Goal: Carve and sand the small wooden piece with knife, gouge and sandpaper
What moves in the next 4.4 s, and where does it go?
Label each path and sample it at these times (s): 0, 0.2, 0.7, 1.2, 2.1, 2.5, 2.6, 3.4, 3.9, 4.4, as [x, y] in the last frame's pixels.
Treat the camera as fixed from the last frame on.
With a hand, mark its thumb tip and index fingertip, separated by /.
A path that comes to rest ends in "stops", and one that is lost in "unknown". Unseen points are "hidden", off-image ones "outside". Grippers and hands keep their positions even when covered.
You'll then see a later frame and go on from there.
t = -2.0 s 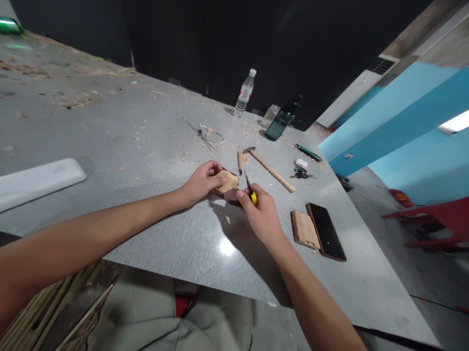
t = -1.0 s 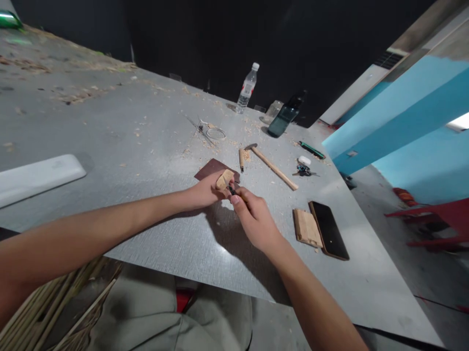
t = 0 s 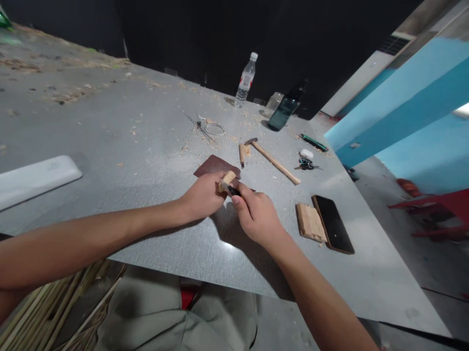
small wooden piece: [227, 180] [229, 177] [227, 180] [228, 181] [228, 179] [229, 180] [229, 176] [229, 176] [218, 162] [227, 176]
left hand: [228, 191]/[228, 194] [231, 189]/[231, 193] [230, 193]/[230, 193] [227, 187]/[225, 188] [220, 190]/[223, 179] [222, 187]/[224, 177] [221, 187]/[223, 175] [227, 189]/[230, 180] [215, 168]/[214, 164] [222, 185]/[226, 175]
right hand: [231, 196]/[229, 193] [235, 188]/[238, 187] [230, 192]/[224, 194] [232, 196]/[223, 193] [230, 201]/[231, 207] [231, 200]/[232, 206] [231, 199]/[232, 205] [233, 196]/[234, 203] [242, 187]/[239, 192] [228, 196]/[229, 205]

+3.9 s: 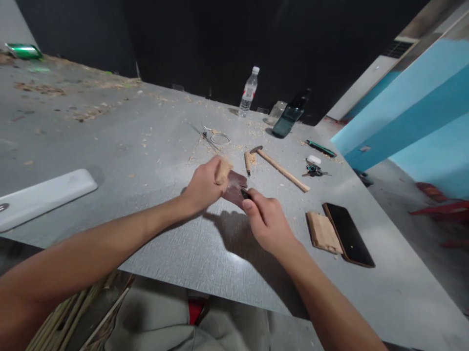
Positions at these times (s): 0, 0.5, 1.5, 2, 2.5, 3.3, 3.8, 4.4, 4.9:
small wooden piece: [223, 172] [232, 185] [230, 182] [232, 186] [233, 183] [227, 181] [232, 187] [233, 190] [236, 187]
yellow and black utility knife: [246, 195] [238, 201] [243, 198] [240, 202] [245, 200] [239, 205] [240, 206] [240, 207] [247, 195]
left hand: [220, 177]/[219, 174] [227, 194]/[231, 184] [227, 192]/[232, 184] [227, 193]/[229, 183] [232, 193]/[232, 184] [227, 192]/[227, 184] [226, 197]/[230, 188] [228, 199]/[231, 190] [230, 198]/[231, 196]
right hand: [247, 196]/[245, 201] [234, 206]/[235, 214] [237, 203]/[233, 205] [236, 206]/[235, 214] [241, 205]/[239, 206] [236, 208]/[241, 218] [237, 211]/[237, 216] [236, 211]/[239, 219] [243, 199]/[245, 200]

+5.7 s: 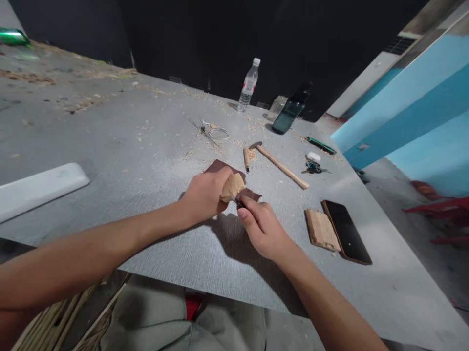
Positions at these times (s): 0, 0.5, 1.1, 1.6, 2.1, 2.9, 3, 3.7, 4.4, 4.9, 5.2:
small wooden piece: [232, 186] [233, 178] [213, 164] [231, 185] [234, 182] [230, 181] [232, 186] [237, 188] [232, 184] [233, 191] [233, 188]
yellow and black utility knife: [240, 205] [245, 196] [286, 178] [237, 205] [245, 202] [240, 202] [239, 205] [250, 193] [262, 212] [246, 217] [241, 203]
left hand: [222, 199]/[228, 186] [229, 190]/[229, 179] [213, 173]/[211, 171] [226, 195]/[229, 186] [227, 193]/[229, 182] [228, 194]/[236, 186] [227, 197]/[235, 187] [237, 201]/[236, 201] [236, 211]/[236, 202] [230, 205]/[232, 205] [234, 202]/[234, 202]
right hand: [236, 208]/[240, 219] [242, 200]/[242, 205] [280, 181]/[280, 194] [233, 210]/[244, 222] [240, 207]/[241, 210] [237, 206]/[247, 219] [235, 208]/[245, 221] [243, 198]/[246, 202] [257, 190]/[255, 212] [239, 201]/[248, 224] [236, 204]/[239, 217]

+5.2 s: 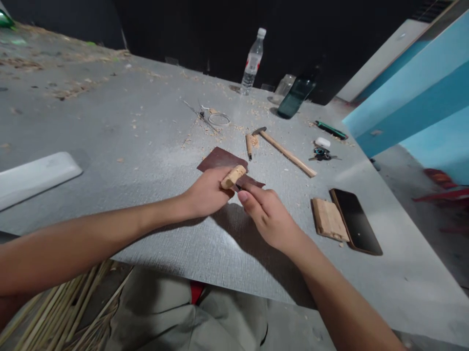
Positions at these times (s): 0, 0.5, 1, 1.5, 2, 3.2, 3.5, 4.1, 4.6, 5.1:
small wooden piece: [233, 176] [240, 176] [227, 170] [232, 177] [232, 164] [233, 170] [238, 170] [228, 171] [231, 171] [234, 173]
yellow and black utility knife: [241, 192] [248, 184] [251, 177] [238, 191] [248, 182] [237, 188] [246, 182] [289, 164] [236, 188] [251, 173]
left hand: [234, 191]/[234, 191] [238, 204]/[230, 191] [228, 186]/[228, 185] [224, 186]/[226, 182] [230, 178]/[230, 168] [222, 179]/[222, 165] [229, 179]/[228, 178] [213, 180]/[217, 176] [220, 182]/[223, 176] [228, 184]/[232, 187]
right hand: [236, 193]/[240, 207] [241, 187]/[248, 195] [247, 179]/[251, 195] [233, 192]/[242, 211] [241, 186]/[245, 197] [232, 190]/[238, 204] [239, 184]/[244, 186] [278, 166]/[279, 181] [232, 193]/[241, 207] [247, 172]/[255, 178]

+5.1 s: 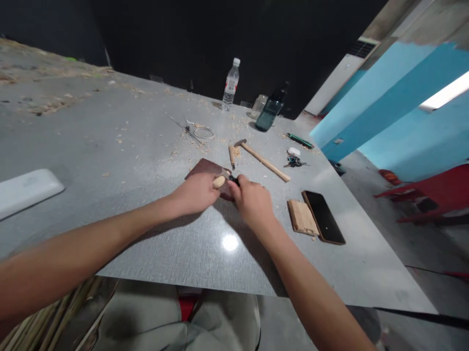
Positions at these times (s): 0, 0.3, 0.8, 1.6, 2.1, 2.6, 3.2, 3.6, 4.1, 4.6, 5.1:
small wooden piece: [219, 181] [212, 177] [218, 184] [213, 177] [216, 182] [216, 184] [221, 183] [215, 182] [216, 181] [196, 161] [209, 175]
yellow and black utility knife: [234, 180] [248, 173] [223, 194] [229, 185] [218, 194] [218, 195] [228, 189] [224, 191] [222, 194] [272, 167] [222, 190]
left hand: [214, 191]/[218, 194] [211, 187]/[215, 190] [216, 195]/[212, 191] [219, 194]/[214, 192] [223, 200]/[220, 199] [221, 201]/[217, 199] [229, 200]/[217, 199] [215, 192]/[213, 190] [214, 192]/[213, 177] [196, 169]/[195, 165] [209, 184]/[207, 175]
right hand: [230, 179]/[238, 184] [245, 172]/[249, 188] [218, 194]/[223, 207] [226, 186]/[225, 196] [217, 197]/[213, 202] [216, 197]/[214, 210] [226, 188]/[228, 196] [220, 194]/[220, 206] [219, 197]/[221, 210] [266, 168]/[263, 189] [218, 193]/[222, 204]

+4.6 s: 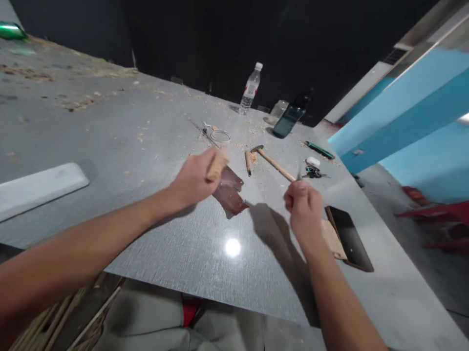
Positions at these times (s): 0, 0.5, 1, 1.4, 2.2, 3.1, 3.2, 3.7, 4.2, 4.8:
small wooden piece: [217, 166] [227, 180] [222, 174] [224, 177] [227, 175] [227, 183] [227, 182] [226, 181] [232, 181] [220, 169]
yellow and black utility knife: [299, 178] [243, 198] [238, 189] [235, 193] [248, 187] [237, 199] [239, 199] [235, 202] [245, 193] [253, 192]
left hand: [217, 174]/[216, 170] [227, 190]/[224, 179] [226, 186]/[220, 174] [220, 186]/[222, 174] [234, 187]/[232, 181] [228, 193]/[226, 185] [227, 193]/[227, 183] [226, 194]/[224, 180] [238, 197]/[233, 187] [229, 190]/[227, 180]
right hand: [292, 180]/[286, 200] [239, 202]/[240, 213] [236, 193]/[235, 190] [227, 195]/[229, 192] [254, 190]/[250, 188] [231, 199]/[229, 199] [232, 200]/[229, 198] [232, 203]/[230, 200] [240, 198]/[239, 193] [251, 196]/[245, 196]

